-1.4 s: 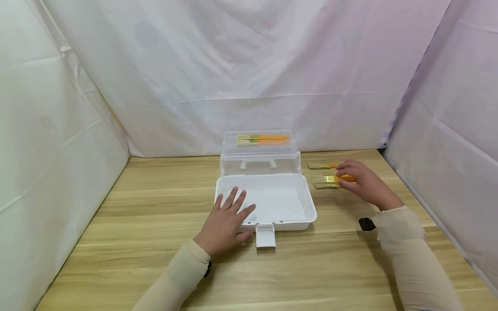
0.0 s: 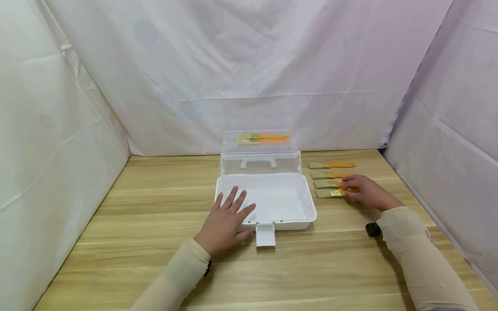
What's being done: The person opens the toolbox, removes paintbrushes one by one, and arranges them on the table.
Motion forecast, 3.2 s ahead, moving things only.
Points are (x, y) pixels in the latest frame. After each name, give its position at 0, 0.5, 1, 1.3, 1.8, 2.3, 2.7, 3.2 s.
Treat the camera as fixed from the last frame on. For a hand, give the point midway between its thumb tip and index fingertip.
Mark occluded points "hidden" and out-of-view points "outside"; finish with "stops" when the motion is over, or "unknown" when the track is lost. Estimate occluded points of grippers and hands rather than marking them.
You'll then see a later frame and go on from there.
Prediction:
right hand: (346, 195) (346, 196) (346, 196) (350, 194) (349, 186) (334, 174) (325, 166) (312, 157)

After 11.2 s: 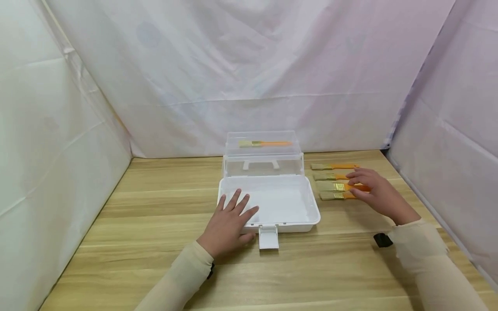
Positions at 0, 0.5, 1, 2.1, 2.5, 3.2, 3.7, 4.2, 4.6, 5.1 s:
orange-handled paintbrush: (346, 187) (351, 195) (350, 202) (349, 207) stops
right hand: (351, 190) (357, 199) (358, 205) (355, 210) (355, 210) (353, 207) (346, 200) (338, 196) (332, 189) (326, 185)

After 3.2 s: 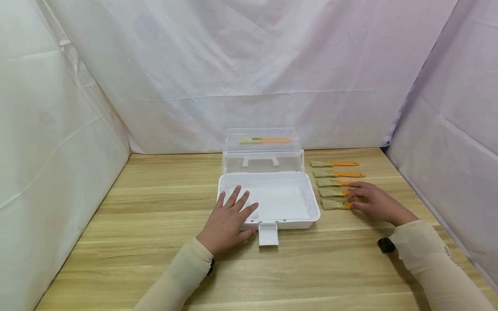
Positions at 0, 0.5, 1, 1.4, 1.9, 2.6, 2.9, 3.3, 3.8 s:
right hand: (352, 205) (346, 198) (338, 194) (332, 186) (326, 183) (321, 172) (316, 166) (310, 159) (293, 149)

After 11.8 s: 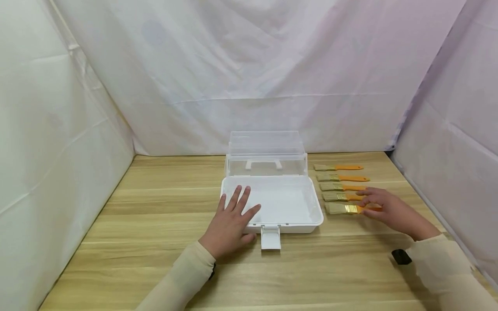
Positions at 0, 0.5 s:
orange-handled paintbrush: (358, 209) (360, 221)
right hand: (363, 213) (364, 225)

